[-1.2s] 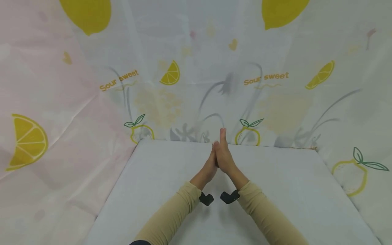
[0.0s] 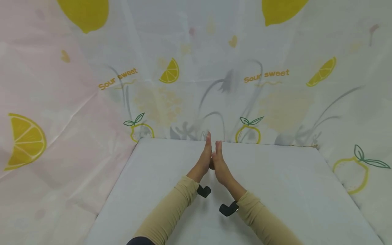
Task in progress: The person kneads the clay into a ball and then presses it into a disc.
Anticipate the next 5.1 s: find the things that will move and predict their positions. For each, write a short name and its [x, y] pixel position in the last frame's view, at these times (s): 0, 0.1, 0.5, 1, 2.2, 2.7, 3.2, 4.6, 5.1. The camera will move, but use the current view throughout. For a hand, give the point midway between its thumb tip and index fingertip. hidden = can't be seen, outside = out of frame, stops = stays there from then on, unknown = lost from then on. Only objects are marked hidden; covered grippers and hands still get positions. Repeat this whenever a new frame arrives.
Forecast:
brown clay ball: [213, 165] [212, 165] [215, 163] [218, 161] [214, 165] [217, 163] [219, 160] stops
left hand: [205, 134] [205, 135] [208, 139] [212, 141] [207, 138] [212, 141] stops
right hand: [214, 147] [212, 146] [214, 139] [221, 133] [214, 145] [219, 136] [223, 138] [222, 133] [224, 136]

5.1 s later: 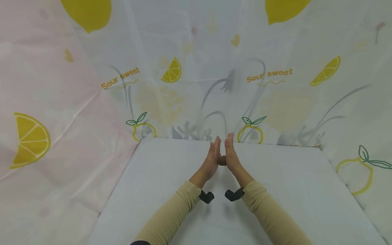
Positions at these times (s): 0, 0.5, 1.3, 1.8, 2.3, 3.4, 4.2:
brown clay ball: [222, 161] [216, 163] [219, 162] [224, 161] [218, 163] [223, 161] [215, 164]
right hand: [226, 136] [218, 143] [222, 134] [228, 136] [221, 142] [226, 133] [216, 145]

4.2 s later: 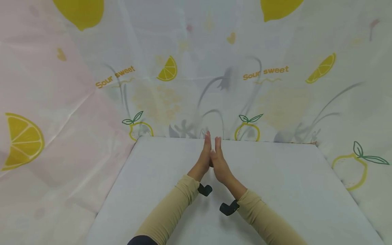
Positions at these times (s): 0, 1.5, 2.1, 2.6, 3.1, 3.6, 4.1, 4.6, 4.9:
brown clay ball: [212, 163] [217, 160] [217, 159] [217, 159] [219, 158] [212, 162] [217, 161] [220, 159] [215, 160]
left hand: [204, 133] [209, 134] [207, 136] [211, 138] [209, 135] [205, 134] [212, 139] [211, 137] [206, 134]
right hand: [213, 143] [221, 138] [213, 139] [220, 131] [224, 136] [214, 142] [220, 132] [224, 134] [219, 140]

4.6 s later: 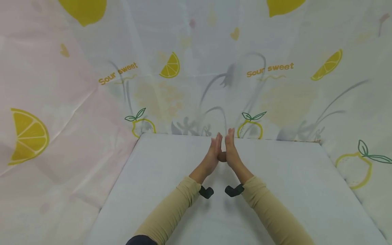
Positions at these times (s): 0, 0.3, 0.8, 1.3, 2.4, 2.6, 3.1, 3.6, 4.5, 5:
brown clay ball: [222, 157] [217, 158] [220, 158] [223, 157] [218, 160] [221, 159] [222, 157] [215, 160] [221, 155] [216, 160]
right hand: [227, 131] [222, 138] [217, 137] [228, 129] [221, 136] [224, 130] [227, 133] [216, 141] [227, 132] [220, 143]

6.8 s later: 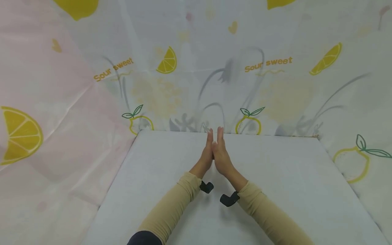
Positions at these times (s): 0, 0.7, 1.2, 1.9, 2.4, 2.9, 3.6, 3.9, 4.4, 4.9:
brown clay ball: [214, 156] [222, 151] [216, 155] [218, 153] [222, 153] [214, 158] [216, 156] [219, 155] [219, 156] [213, 158]
left hand: [208, 130] [213, 133] [208, 127] [213, 134] [213, 132] [207, 130] [212, 136] [214, 136] [211, 131] [208, 130]
right hand: [215, 134] [228, 126] [221, 137] [222, 126] [227, 131] [216, 141] [218, 132] [224, 131] [223, 138] [214, 140]

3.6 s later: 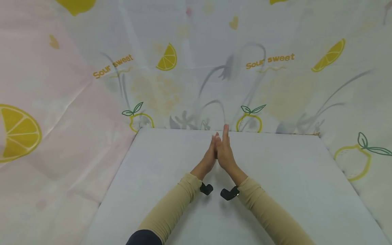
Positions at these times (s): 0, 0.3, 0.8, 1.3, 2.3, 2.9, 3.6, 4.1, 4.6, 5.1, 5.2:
brown clay ball: [217, 154] [220, 153] [219, 154] [213, 156] [217, 156] [226, 157] [241, 164] hidden hidden hidden hidden
left hand: [213, 134] [215, 134] [211, 129] [209, 128] [214, 135] [215, 140] [201, 143] [196, 146] [196, 150] stops
right hand: [219, 130] [225, 129] [224, 136] [215, 138] [219, 134] [227, 137] [240, 146] [238, 151] [235, 153] stops

